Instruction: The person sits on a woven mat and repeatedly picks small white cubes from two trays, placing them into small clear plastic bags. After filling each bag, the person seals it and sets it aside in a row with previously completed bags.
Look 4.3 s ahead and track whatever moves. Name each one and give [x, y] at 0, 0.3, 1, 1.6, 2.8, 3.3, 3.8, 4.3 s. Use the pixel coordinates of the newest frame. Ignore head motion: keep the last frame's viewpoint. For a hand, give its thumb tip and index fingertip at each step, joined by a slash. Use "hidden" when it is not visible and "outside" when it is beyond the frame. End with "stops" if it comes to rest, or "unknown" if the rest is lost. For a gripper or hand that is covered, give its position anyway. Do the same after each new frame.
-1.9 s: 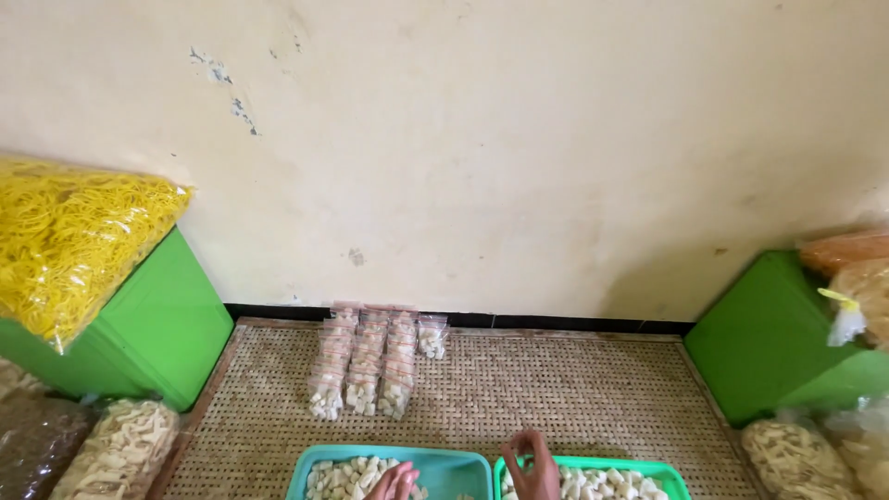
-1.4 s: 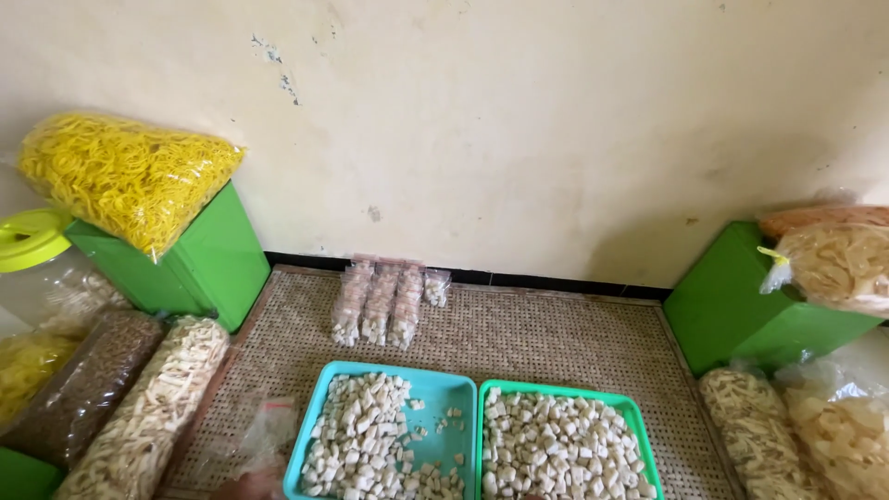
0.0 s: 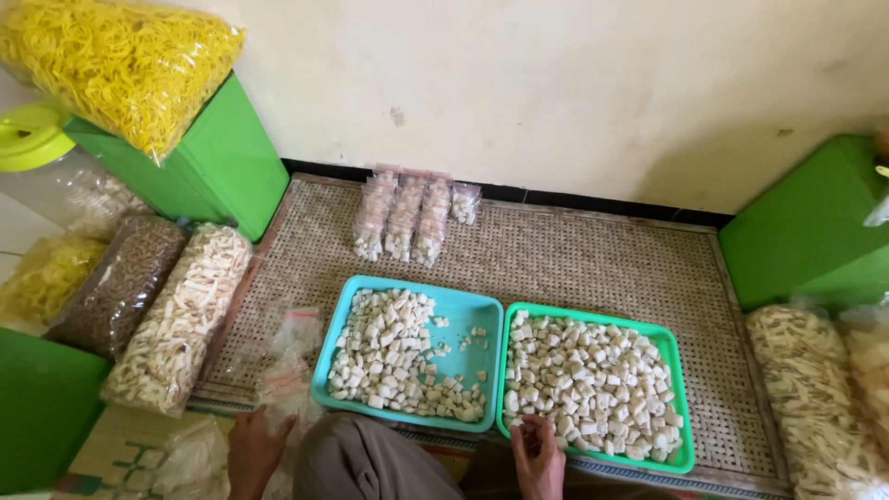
small clear zip bag with red seal: [282, 389] [282, 389] [289, 384] [428, 331] [545, 348] [549, 358] [539, 348] [534, 343]
left hand: [295, 413]/[263, 408] [279, 423]/[277, 406] [269, 382]/[268, 395] [420, 337]/[421, 312] [499, 345]/[511, 337] [506, 357]/[504, 346] [503, 351]/[505, 343] [518, 356]/[529, 356]
right hand: [514, 428]/[523, 421] [521, 435]/[529, 424] [511, 439]/[515, 430] [493, 403]/[488, 384] [571, 371]/[565, 370] [581, 382]/[578, 377] [549, 380]/[551, 381] [515, 377]/[520, 369]

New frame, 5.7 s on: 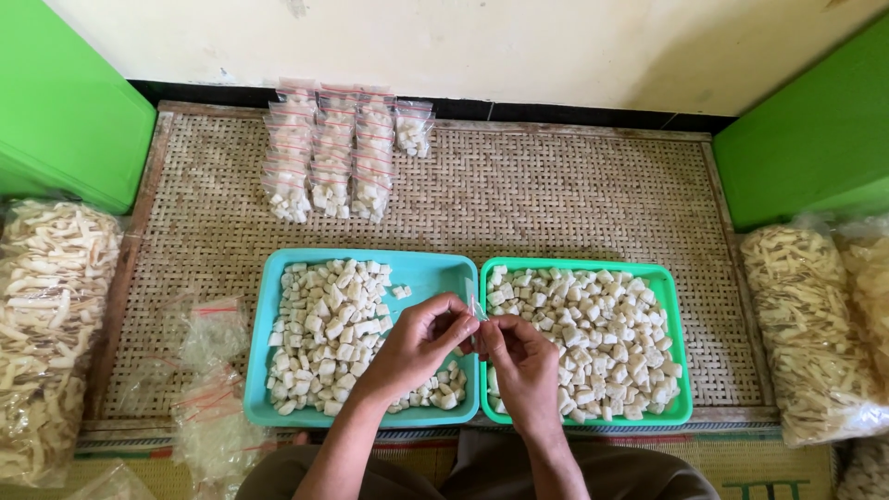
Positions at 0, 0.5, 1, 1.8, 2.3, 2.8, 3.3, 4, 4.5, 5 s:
small clear zip bag with red seal: [475, 306] [472, 305] [463, 301] [467, 288] [465, 317] [454, 306] [460, 303] [466, 299] [476, 297] [480, 306]
left hand: [479, 324]/[476, 336] [470, 314]/[463, 322] [459, 315]/[449, 325] [467, 312]/[458, 290] [475, 323]/[453, 332] [480, 328]/[465, 331] [457, 316]/[453, 308] [468, 319]/[470, 305] [472, 318]/[479, 308] [480, 317]/[481, 317]
right hand: [485, 331]/[478, 327] [482, 325]/[474, 326] [488, 321]/[486, 323] [482, 311]/[486, 307] [483, 331]/[489, 339] [478, 319]/[491, 314] [483, 323]/[489, 318] [485, 304]/[481, 295] [493, 305]/[490, 301] [502, 307]/[503, 311]

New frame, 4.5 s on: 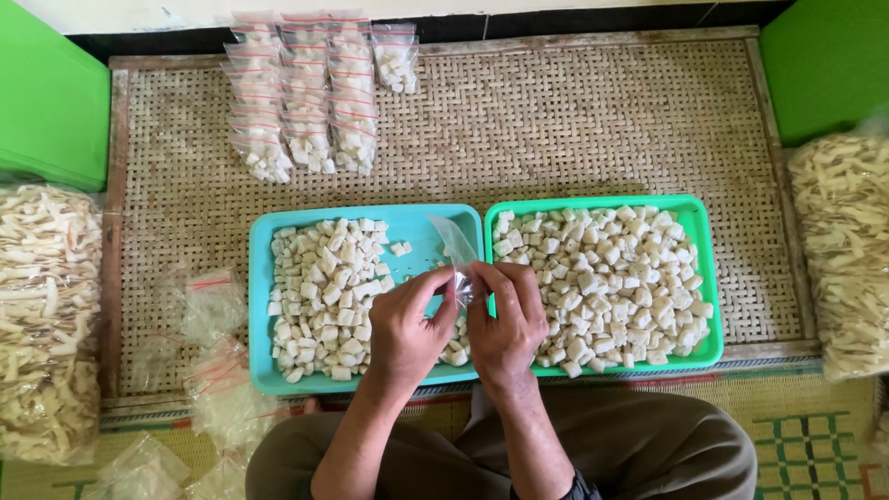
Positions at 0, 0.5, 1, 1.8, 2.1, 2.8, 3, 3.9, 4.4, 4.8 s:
small clear zip bag with red seal: [457, 258] [461, 269] [469, 260] [455, 259] [438, 253] [449, 267] [455, 270] [443, 258] [439, 262] [448, 261]
left hand: [455, 282]/[460, 271] [463, 280]/[462, 281] [459, 276]/[464, 267] [459, 286]/[442, 237] [448, 272]/[433, 242] [461, 281]/[455, 277] [470, 284]/[467, 279] [441, 274]/[439, 258] [443, 267]/[434, 260] [443, 272]/[433, 280]
right hand: [478, 265]/[473, 261] [487, 267]/[488, 272] [475, 273]/[480, 265] [471, 266]/[470, 263] [452, 295]/[470, 274] [472, 280]/[474, 261] [472, 272]/[474, 267] [473, 275]/[473, 260] [462, 276]/[460, 273] [471, 280]/[477, 268]

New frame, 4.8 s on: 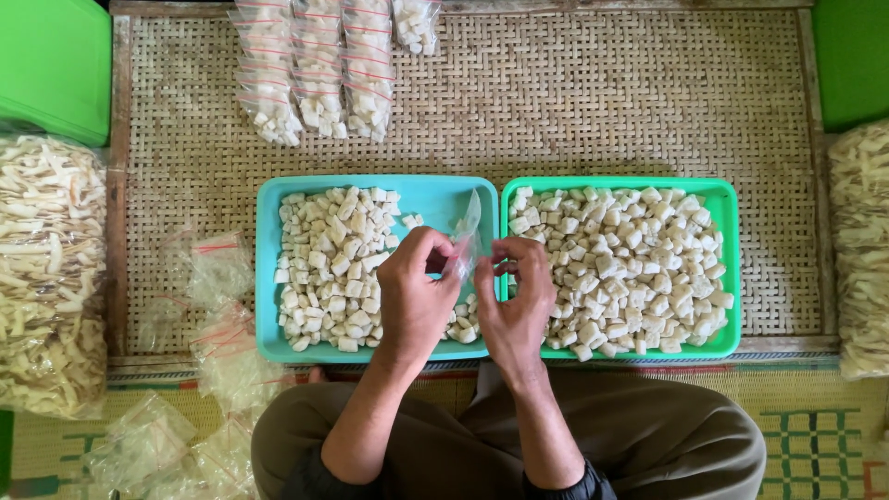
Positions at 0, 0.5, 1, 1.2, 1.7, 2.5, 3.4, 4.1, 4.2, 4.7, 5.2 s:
small clear zip bag with red seal: [465, 236] [455, 257] [452, 263] [451, 270] [469, 251] [469, 262] [452, 289] [453, 253] [454, 255] [440, 249] [425, 240]
left hand: [459, 247]/[449, 256] [450, 265]/[450, 255] [450, 273]/[452, 275] [471, 274]/[470, 269] [450, 261]/[452, 259] [439, 254]/[445, 246] [455, 264]/[458, 264] [459, 250]/[445, 225] [459, 253]/[442, 234] [426, 250]/[426, 245] [421, 238]/[431, 220]
right hand: [488, 257]/[495, 245] [465, 265]/[465, 274] [463, 292]/[454, 271] [450, 291]/[445, 268] [458, 273]/[452, 273] [464, 296]/[449, 254] [413, 346]/[417, 321] [446, 272]/[454, 275] [458, 267]/[463, 272] [452, 265]/[455, 264] [439, 257]/[442, 258]

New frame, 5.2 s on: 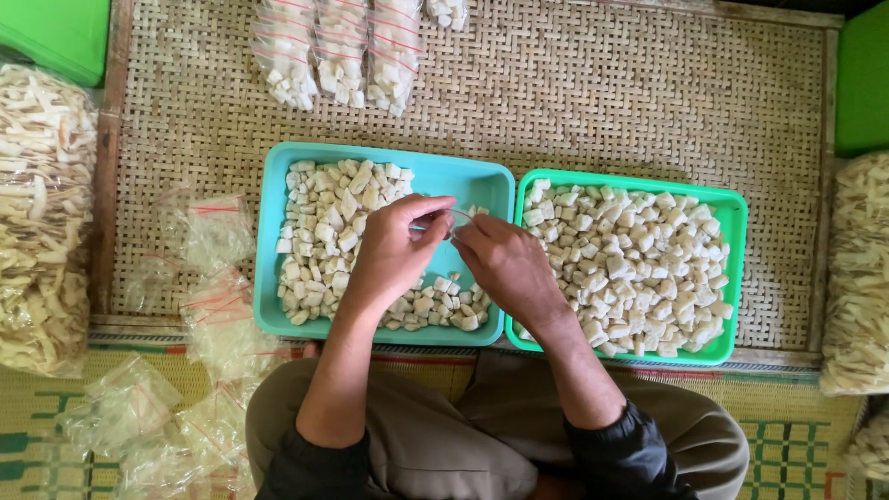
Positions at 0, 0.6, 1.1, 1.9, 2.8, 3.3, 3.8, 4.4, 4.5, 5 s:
small clear zip bag with red seal: [449, 222] [459, 220] [470, 225] [465, 235] [456, 224] [412, 199] [401, 197] [461, 230] [462, 230] [467, 241]
left hand: [448, 219]/[459, 202] [455, 220]/[465, 199] [466, 231]/[472, 213] [457, 223]/[456, 225] [450, 208]/[457, 201] [392, 182]/[398, 176] [380, 176]/[384, 171] [450, 203]/[454, 207] [453, 208]/[456, 211] [464, 220]/[464, 229]
right hand: [459, 241]/[462, 242] [467, 228]/[455, 229] [488, 216]/[481, 215] [472, 236]/[458, 227] [462, 231]/[458, 213] [432, 282]/[427, 267] [397, 224]/[414, 226] [481, 223]/[484, 214] [477, 229]/[477, 224] [469, 275]/[463, 237]

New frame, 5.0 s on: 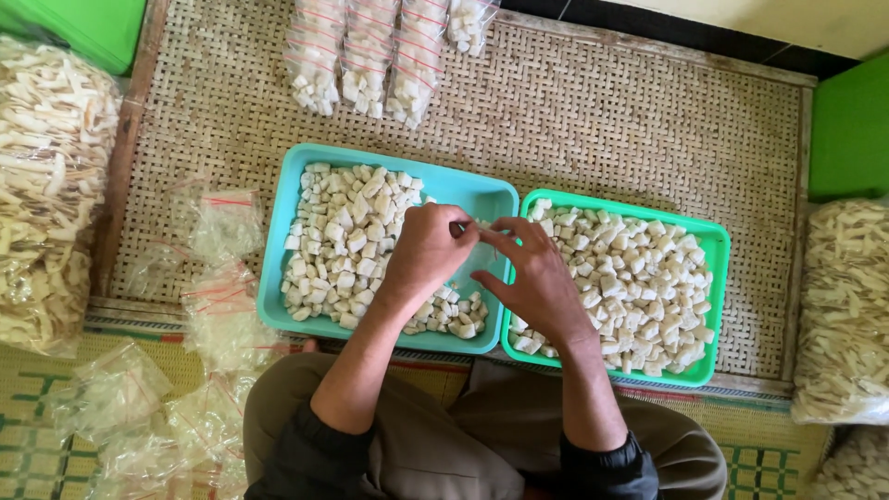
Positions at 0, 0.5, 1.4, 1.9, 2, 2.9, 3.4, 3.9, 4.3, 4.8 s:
small clear zip bag with red seal: [479, 244] [469, 255] [522, 212] [504, 231] [495, 249] [498, 259] [484, 244] [479, 244] [505, 220] [499, 238]
left hand: [478, 224]/[477, 233] [478, 214]/[468, 227] [482, 226]/[513, 210] [453, 193]/[506, 225] [477, 230]/[502, 241] [502, 223]/[507, 229] [497, 211]/[504, 220] [491, 215]/[492, 227] [492, 210]/[503, 181] [482, 211]/[511, 193]
right hand: [479, 276]/[477, 239] [473, 256]/[468, 247] [499, 238]/[500, 224] [512, 239]/[504, 232] [501, 248]/[499, 245] [509, 264]/[510, 267] [477, 256]/[491, 233] [477, 255]/[476, 248] [503, 220]/[494, 225] [480, 263]/[481, 258]

